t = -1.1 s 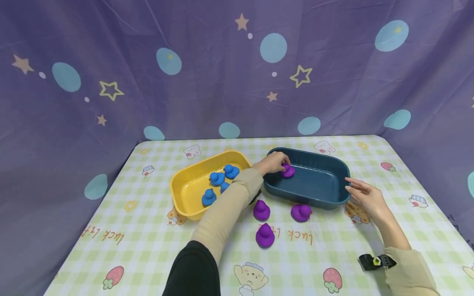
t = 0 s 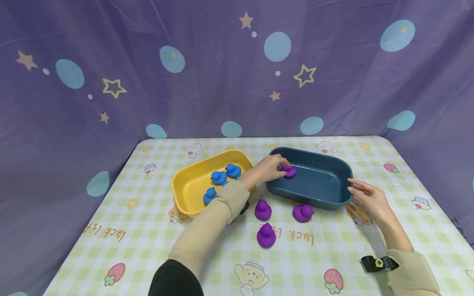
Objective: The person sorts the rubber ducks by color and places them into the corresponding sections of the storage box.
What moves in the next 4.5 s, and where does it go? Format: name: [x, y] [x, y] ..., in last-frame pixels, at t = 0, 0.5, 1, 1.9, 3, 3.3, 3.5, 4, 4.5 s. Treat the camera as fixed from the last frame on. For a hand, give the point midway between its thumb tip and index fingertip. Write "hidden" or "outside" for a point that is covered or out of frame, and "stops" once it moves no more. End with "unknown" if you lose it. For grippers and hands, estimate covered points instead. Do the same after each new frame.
purple rubber duck: [263, 210] [263, 210] [263, 210] [263, 210] [264, 211] [265, 211] [266, 209] [273, 195] [283, 186]
left hand: [283, 170] [276, 178] [268, 188] [262, 203] [261, 207] [262, 207] [263, 205] [269, 192] [279, 182]

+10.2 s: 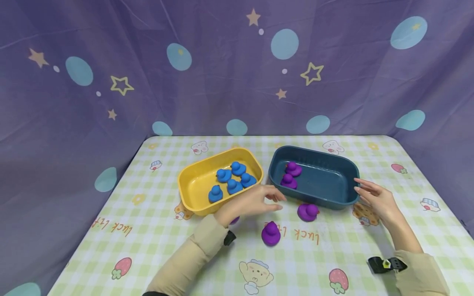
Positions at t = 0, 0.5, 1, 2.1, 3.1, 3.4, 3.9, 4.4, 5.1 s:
purple rubber duck: [271, 234] [271, 234] [271, 234] [271, 235] [271, 234] [273, 232] [277, 227] [283, 219] [292, 206]
left hand: [278, 205] [274, 215] [272, 223] [269, 229] [270, 230] [270, 228] [274, 222] [280, 214] [288, 202]

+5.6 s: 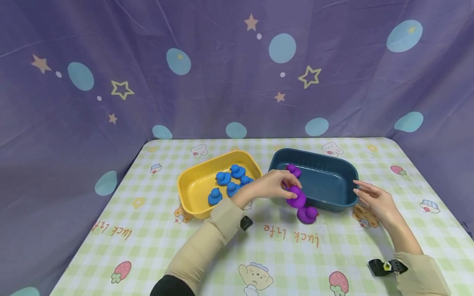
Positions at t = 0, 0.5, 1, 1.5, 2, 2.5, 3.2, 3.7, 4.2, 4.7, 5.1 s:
purple rubber duck: [296, 197] [302, 190] [306, 181] [310, 176] [313, 175] [314, 178] stops
left hand: [293, 193] [299, 185] [303, 176] [307, 171] [311, 170] [312, 173] [310, 175] [310, 174] [306, 172] [304, 173] [300, 179]

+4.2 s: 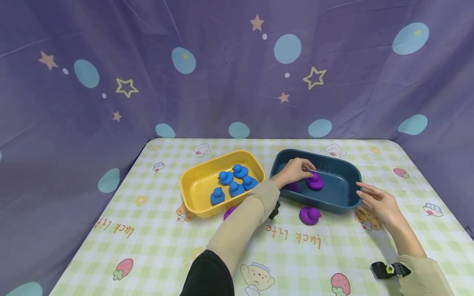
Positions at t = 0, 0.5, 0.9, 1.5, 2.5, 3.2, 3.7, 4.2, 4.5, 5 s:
left hand: [309, 173] [307, 174] [303, 180] [290, 190] [259, 201] [244, 212] [240, 214] [238, 214] stops

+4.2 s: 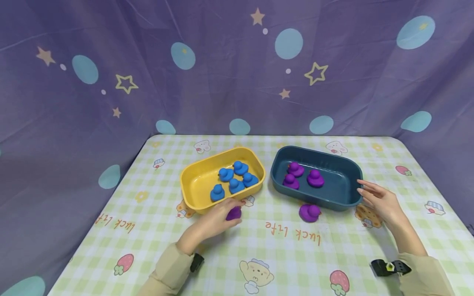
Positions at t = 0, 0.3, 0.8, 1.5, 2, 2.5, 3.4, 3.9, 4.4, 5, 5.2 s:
purple rubber duck: [234, 214] [234, 214] [234, 214] [235, 215] [238, 217] [242, 216] [262, 202] [274, 195] [286, 191] [297, 183] [302, 181]
left hand: [237, 212] [237, 212] [235, 212] [236, 213] [240, 212] [243, 211] [261, 198] [272, 191] [284, 187] [295, 179] [299, 177]

